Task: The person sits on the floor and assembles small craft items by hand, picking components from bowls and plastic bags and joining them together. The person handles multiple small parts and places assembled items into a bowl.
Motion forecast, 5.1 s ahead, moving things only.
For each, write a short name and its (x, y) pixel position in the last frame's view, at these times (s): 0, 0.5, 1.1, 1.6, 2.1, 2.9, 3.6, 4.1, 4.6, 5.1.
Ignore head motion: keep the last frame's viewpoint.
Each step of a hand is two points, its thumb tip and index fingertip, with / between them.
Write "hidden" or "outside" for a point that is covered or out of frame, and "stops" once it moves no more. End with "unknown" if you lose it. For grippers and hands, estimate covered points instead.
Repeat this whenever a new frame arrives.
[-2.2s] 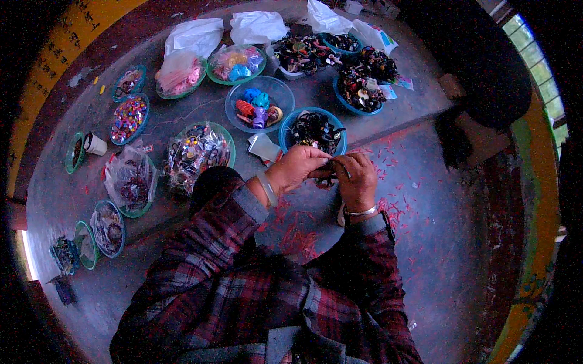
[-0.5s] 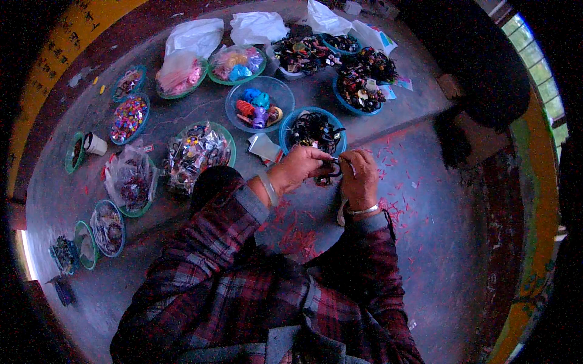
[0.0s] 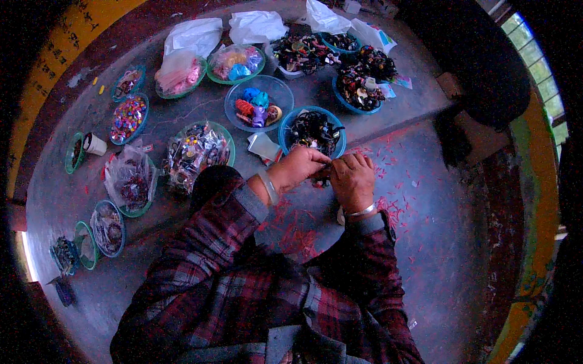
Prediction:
bunch of black hair ties with charms: (323, 173) (323, 176) (322, 165) (322, 167) (326, 167) (333, 165) (337, 166) (324, 165) stops
left hand: (327, 167)/(333, 166) (327, 172)/(330, 170) (323, 146)/(327, 154) (325, 151)/(325, 153) (329, 156)/(327, 156) (331, 162)/(327, 164) (331, 162)/(327, 166) (325, 151)/(323, 155) (323, 148)/(327, 151) (321, 143)/(327, 148)
right hand: (335, 169)/(336, 165) (336, 168)/(340, 164) (335, 162)/(336, 153) (330, 167)/(337, 156) (333, 163)/(339, 156) (333, 165)/(339, 159) (333, 167)/(339, 162) (349, 163)/(352, 159) (342, 162)/(340, 161) (336, 162)/(344, 148)

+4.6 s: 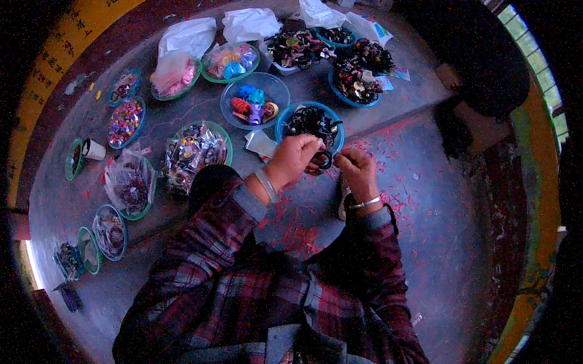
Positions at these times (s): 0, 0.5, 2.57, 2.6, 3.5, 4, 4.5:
right hand: (339, 157)/(338, 156) (333, 157)/(341, 143) (332, 153)/(341, 143) (333, 154)/(340, 144) (337, 156)/(336, 151) (342, 156)/(340, 149) (346, 155)/(341, 149)

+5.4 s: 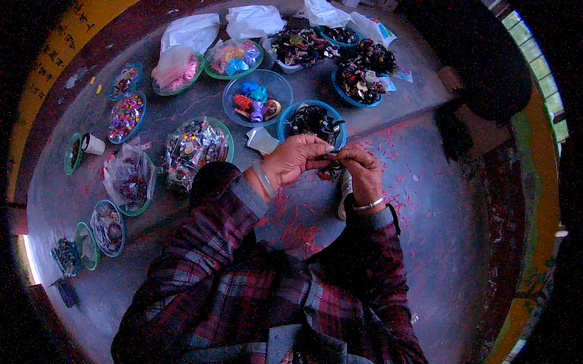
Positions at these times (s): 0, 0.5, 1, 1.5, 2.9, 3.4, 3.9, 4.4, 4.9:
left hand: (324, 145)/(329, 147) (324, 148)/(328, 148) (326, 149)/(329, 147) (325, 146)/(328, 149) (329, 150)/(331, 153) (329, 149)/(330, 153) (327, 144)/(330, 153) (333, 158)/(332, 158) (332, 154)/(332, 157)

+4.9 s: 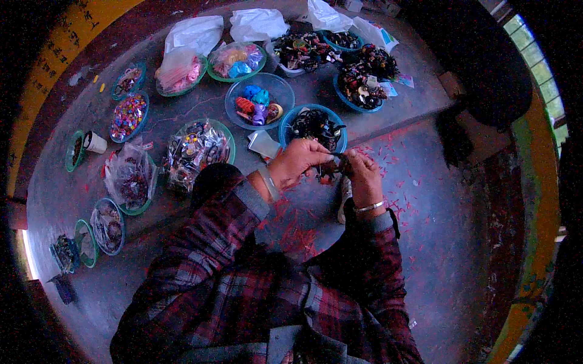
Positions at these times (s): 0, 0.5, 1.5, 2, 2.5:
bunch of black hair ties with charms: (331, 167) (331, 164) (328, 171) (244, 139) hidden
left hand: (333, 158)/(333, 161) (328, 150)/(334, 157) (331, 157)/(333, 158) (236, 131)/(242, 127) (189, 139)/(192, 139)
right hand: (349, 157)/(344, 157) (352, 157)/(348, 158) (347, 158)/(345, 158) (352, 158)/(343, 157) (357, 169)/(348, 171)

